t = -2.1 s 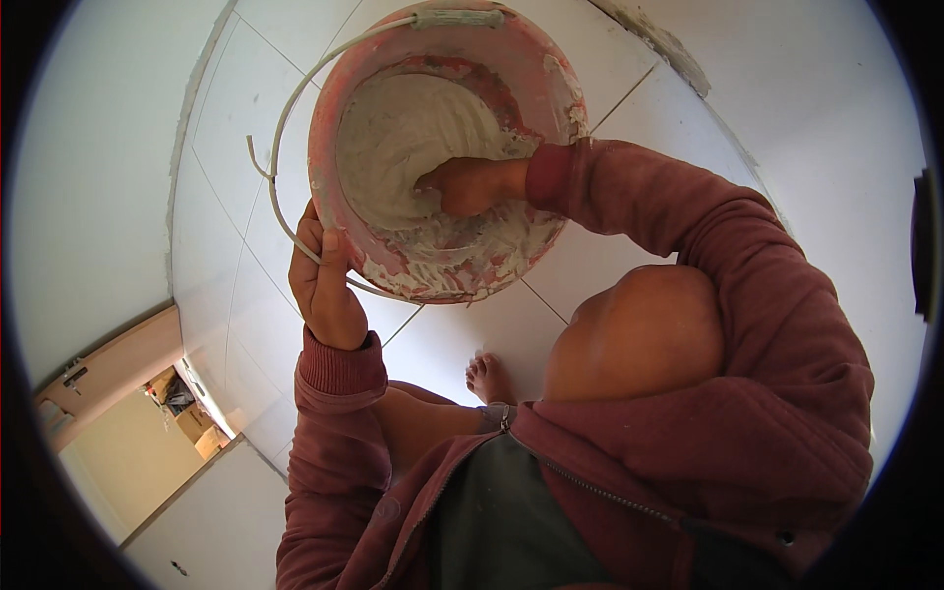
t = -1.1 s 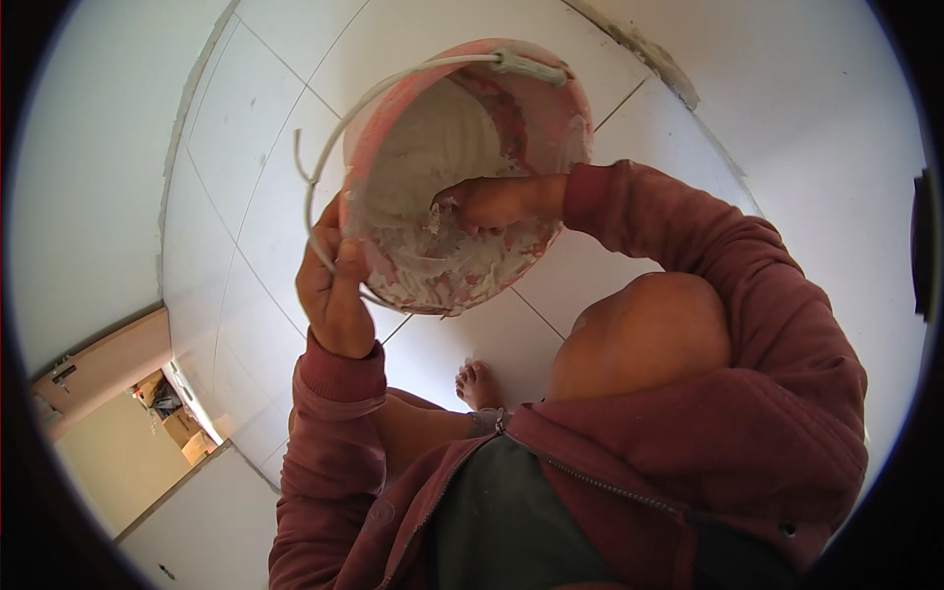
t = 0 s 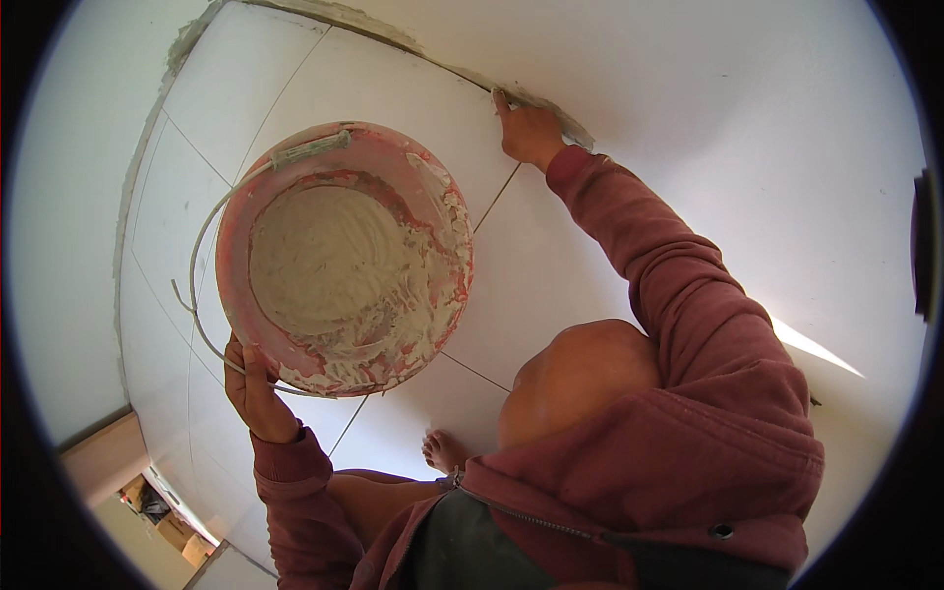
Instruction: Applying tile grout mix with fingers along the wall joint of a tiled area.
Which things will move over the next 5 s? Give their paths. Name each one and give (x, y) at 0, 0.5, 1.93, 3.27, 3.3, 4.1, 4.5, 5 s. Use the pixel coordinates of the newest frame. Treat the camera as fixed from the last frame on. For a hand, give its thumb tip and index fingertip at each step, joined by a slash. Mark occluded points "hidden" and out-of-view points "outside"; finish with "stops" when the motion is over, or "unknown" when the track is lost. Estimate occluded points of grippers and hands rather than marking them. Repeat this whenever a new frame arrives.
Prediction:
pink bucket of grout with wire handle: (345, 260) (358, 269) (325, 252) (320, 248) (323, 251) (336, 266) (315, 256) (327, 268)
left hand: (245, 345)/(258, 347) (260, 359)/(264, 334) (234, 341)/(241, 318) (230, 338)/(237, 315) (230, 339)/(237, 315) (250, 355)/(257, 331) (230, 340)/(245, 328) (239, 356)/(247, 331)
right hand: (515, 131)/(502, 96) (512, 143)/(505, 117) (489, 112)/(480, 87) (496, 114)/(486, 91) (496, 114)/(487, 91) (532, 135)/(518, 108) (513, 128)/(483, 101) (524, 131)/(507, 98)

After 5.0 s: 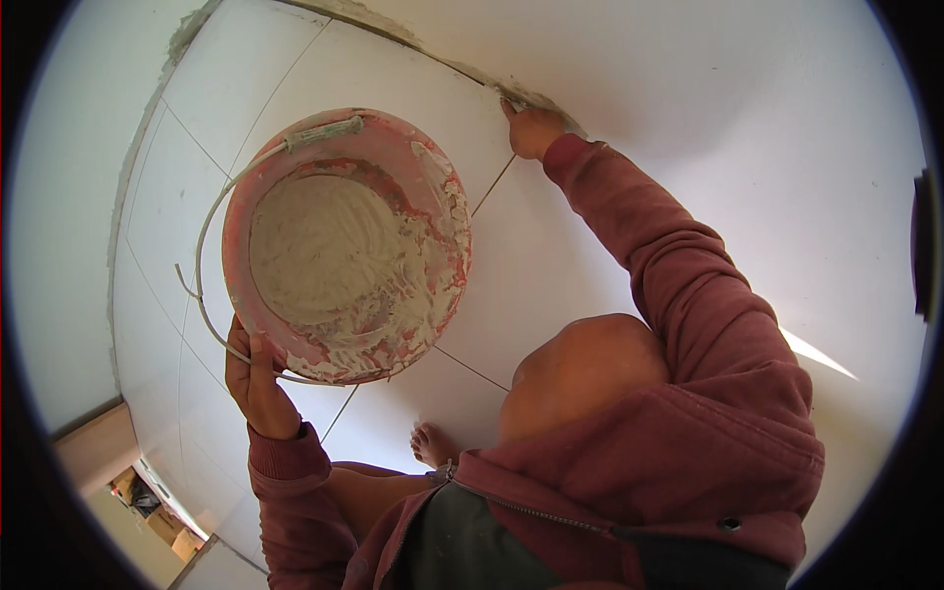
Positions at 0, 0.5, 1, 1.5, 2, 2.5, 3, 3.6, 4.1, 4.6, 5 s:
pink bucket of grout with wire handle: (347, 246) (336, 232) (355, 242) (346, 231) (355, 238) (335, 247) (308, 219) (330, 222) (328, 223) (343, 220) (343, 258)
left hand: (253, 338)/(259, 312) (244, 325)/(248, 297) (261, 331)/(264, 305) (252, 321)/(257, 297) (260, 329)/(269, 317) (261, 326)/(269, 308) (243, 303)/(256, 312) (244, 312)/(259, 322) (236, 311)/(251, 310) (252, 309)/(253, 282) (258, 330)/(242, 281)
right hand: (524, 128)/(509, 96) (513, 120)/(504, 89) (519, 124)/(510, 97) (513, 125)/(501, 95) (498, 109)/(488, 84) (462, 201)/(439, 187) (380, 278)/(370, 276) (505, 110)/(488, 80) (495, 111)/(488, 87) (554, 156)/(553, 125) (474, 325)/(456, 273)

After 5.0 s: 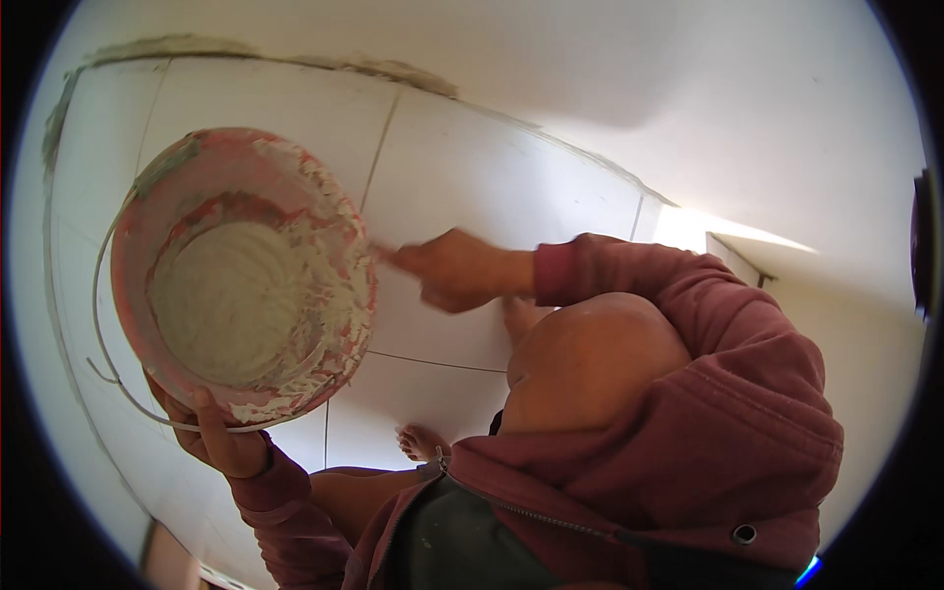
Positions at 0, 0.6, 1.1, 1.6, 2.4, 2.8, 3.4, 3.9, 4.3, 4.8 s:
pink bucket of grout with wire handle: (243, 276) (195, 276) (289, 506) (476, 296) (546, 198) (366, 317) (255, 470) (166, 507) (169, 423) (322, 163)
black rectangular grout float: hidden (594, 281) (594, 281) (594, 281) (594, 281) (587, 317) (504, 338) (342, 311) (347, 241) (459, 181)
left hand: (191, 396)/(160, 352) (63, 377)/(60, 321) unknown
right hand: (430, 285)/(377, 238) (688, 309)/(689, 277) (719, 357)/(682, 352) (704, 352)/(715, 347) (697, 321)/(703, 301) (677, 341)/(680, 300) (445, 512)/(424, 483) (237, 476)/(230, 431) (237, 358)/(238, 316) (388, 157)/(385, 175)

